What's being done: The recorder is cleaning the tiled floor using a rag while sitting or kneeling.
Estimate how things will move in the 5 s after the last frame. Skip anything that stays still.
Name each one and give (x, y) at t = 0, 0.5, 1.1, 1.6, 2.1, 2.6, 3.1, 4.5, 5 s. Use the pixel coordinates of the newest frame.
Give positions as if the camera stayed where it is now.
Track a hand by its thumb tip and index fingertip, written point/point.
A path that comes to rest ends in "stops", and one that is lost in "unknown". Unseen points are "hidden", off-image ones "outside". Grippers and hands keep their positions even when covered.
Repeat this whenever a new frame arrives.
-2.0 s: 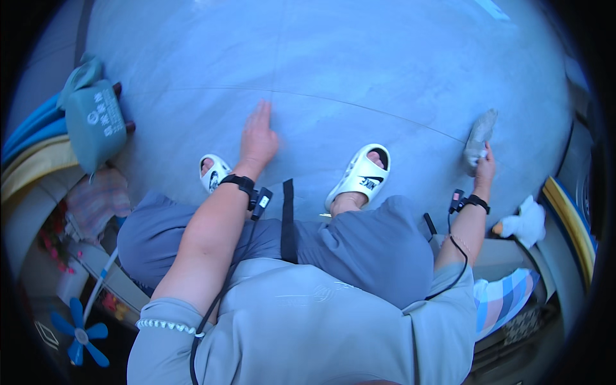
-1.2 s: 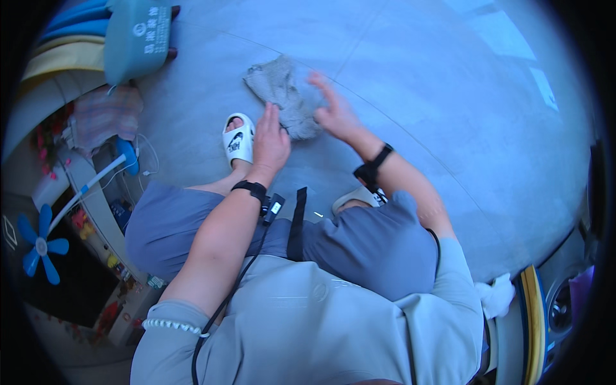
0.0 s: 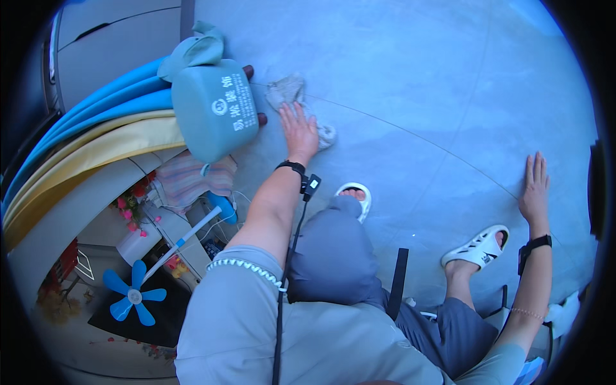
gray cleaning rag: (296, 106) (274, 88) (300, 26) (278, 155) (238, 71) (317, 140) (233, 140) (232, 66) (439, 165)
teal elephant-shaped stool: (214, 104) (214, 104) (214, 104) (214, 104) (156, 55) outside stops
left hand: (309, 115)/(291, 99) (265, 82)/(249, 82) (315, 38)/(305, 19) (285, 153)/(271, 145) (233, 63)/(222, 56) (310, 157)/(309, 136) (241, 136)/(227, 129) (235, 64)/(223, 52) (413, 165)/(437, 172)
right hand: (531, 185)/(529, 152) (504, 177)/(521, 150) (482, 184)/(500, 154) (452, 202)/(476, 177) (430, 181)/(446, 151) (455, 220)/(465, 190) (450, 224)/(461, 192) (436, 226)/(450, 196) (442, 223)/(448, 193)

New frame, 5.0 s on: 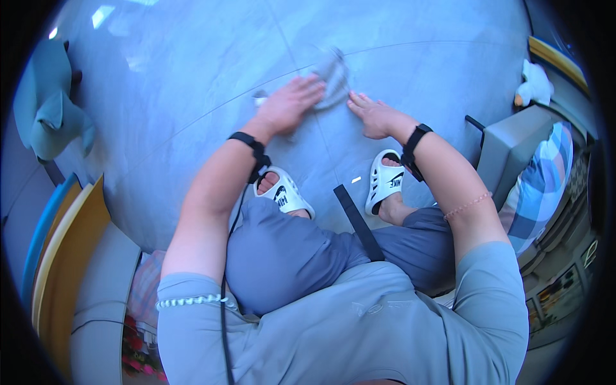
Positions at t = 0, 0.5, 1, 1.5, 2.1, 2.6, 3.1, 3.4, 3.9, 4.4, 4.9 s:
gray cleaning rag: (318, 85) (344, 67) (499, 87) (458, 88) (294, 121) (451, 150) (329, 99) (445, 102) (461, 145) (439, 132) (491, 80)
left hand: (298, 107)/(322, 91) (340, 59)/(358, 39) (403, 84)/(402, 62) (271, 160)/(266, 144) (322, 172)/(320, 159) (323, 169)/(325, 160) (323, 167)/(326, 157) (317, 172)/(319, 164) (323, 166)/(324, 158) (329, 168)/(330, 160) (320, 170)/(321, 162)
right hand: (369, 124)/(349, 100) (366, 109)/(352, 85) (505, 84)/(508, 70) (444, 97)/(455, 83) (311, 115)/(295, 101) (439, 156)/(448, 143) (324, 117)/(314, 102) (444, 114)/(444, 102) (463, 142)/(463, 139) (427, 141)/(438, 128) (488, 91)/(492, 88)

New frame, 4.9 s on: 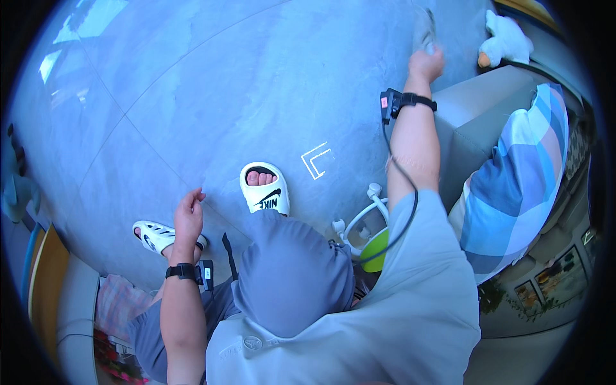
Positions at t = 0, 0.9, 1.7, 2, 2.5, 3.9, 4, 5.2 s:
gray cleaning rag: (424, 34) (269, 48) (154, 152) (228, 72) (145, 143) (273, 63) (273, 65) (258, 77)
left hand: (196, 197)/(199, 187) (192, 222)/(193, 209) (188, 215)/(190, 203) (188, 222)/(188, 211) (196, 219)/(194, 208) (169, 191)/(154, 169) (173, 191)/(159, 168) (184, 200)/(167, 181)
right hand: (422, 50)/(430, 46) (276, 55)/(269, 43) (166, 160)/(161, 149) (237, 73)/(236, 57) (154, 136)/(144, 134) (277, 63)/(274, 49) (278, 63)/(276, 50) (253, 95)/(253, 66)

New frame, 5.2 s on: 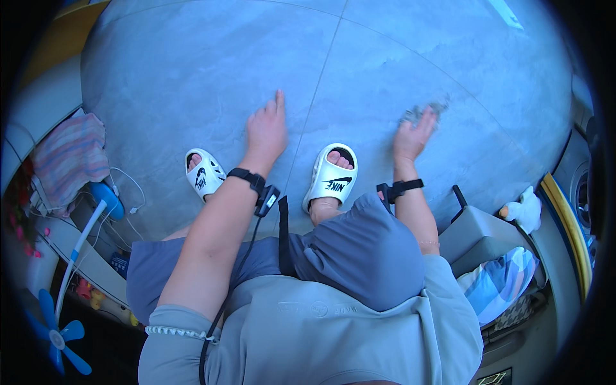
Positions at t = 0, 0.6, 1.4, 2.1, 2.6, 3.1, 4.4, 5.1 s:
gray cleaning rag: (424, 116) (392, 113) (399, 116) (432, 149) (462, 113) (289, 66) (428, 47) (408, 87)
left hand: (276, 126)/(279, 97) (299, 129)/(312, 102) (270, 82)/(286, 59) (391, 90)/(403, 73) (294, 105)/(311, 79) (268, 130)/(259, 99) (282, 149)/(274, 118) (276, 138)/(282, 114)
right hand: (408, 120)/(427, 107) (395, 118)/(402, 99) (405, 129)/(417, 114) (435, 158)/(446, 159) (472, 112)/(484, 106) (308, 60)/(293, 51) (435, 57)/(438, 42) (413, 103)/(416, 86)

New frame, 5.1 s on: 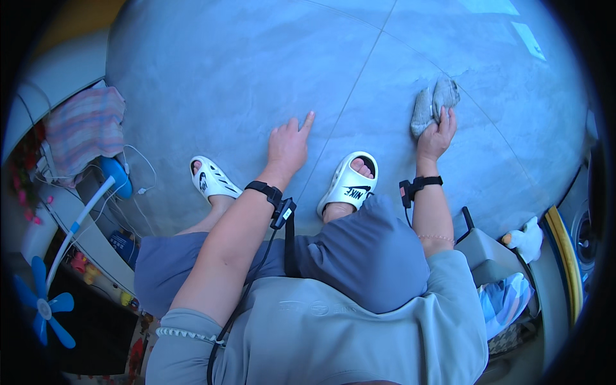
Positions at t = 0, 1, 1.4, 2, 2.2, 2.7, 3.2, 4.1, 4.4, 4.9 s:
gray cleaning rag: (433, 106) (414, 97) (398, 23) (370, 51) (446, 116) (321, 117) (222, 109) (305, 260) (307, 264) (287, 277)
left hand: (300, 138)/(309, 115) (293, 97)/(296, 73) (245, 59)/(240, 34) (163, 100)/(159, 93) (190, 67)/(184, 56) (145, 65)/(142, 54) (116, 72)/(116, 61) (263, 125)/(276, 121) (269, 130)/(266, 127) (332, 226)/(323, 224)
right hand: (436, 121)/(440, 105) (422, 107)/(433, 87) (408, 30)/(413, 7) (392, 62)/(384, 36) (419, 68)/(429, 61) (300, 106)/(318, 89) (211, 115)/(220, 95) (300, 247)/(318, 245) (303, 252)/(319, 244) (272, 266)/(288, 261)

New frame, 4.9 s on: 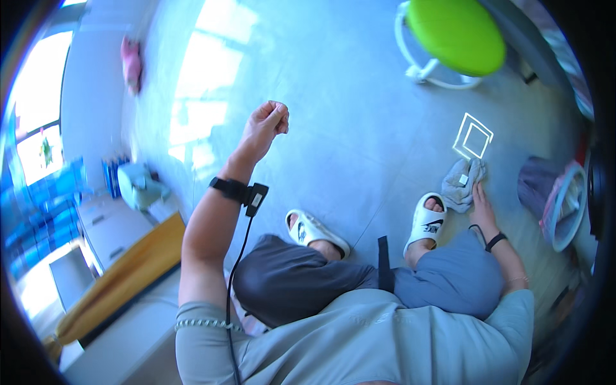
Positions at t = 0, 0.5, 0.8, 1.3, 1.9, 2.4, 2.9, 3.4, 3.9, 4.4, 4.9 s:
gray cleaning rag: (462, 183) (461, 211) (461, 211) (461, 211) (461, 211) (450, 228) (397, 208) (345, 247) (233, 228) (295, 162) (247, 111)
left hand: (280, 102)/(283, 111) (557, 171)/(552, 166) (570, 194)/(573, 186) (577, 188)/(580, 186) (290, 176)/(288, 166) (410, 206)/(419, 191) (374, 227)/(376, 186) (327, 257)/(325, 239) (217, 206)/(212, 201) (296, 176)/(273, 164) (238, 96)/(220, 94)
right hand: (474, 209)/(473, 182) (467, 267)/(467, 279) (467, 265)/(468, 277) (473, 267)/(475, 279) (491, 238)/(495, 240) (437, 230)/(434, 204) (486, 180)/(455, 127) (371, 245)/(373, 227) (301, 198)/(275, 164) (368, 172)/(368, 153) (366, 173)/(378, 150)

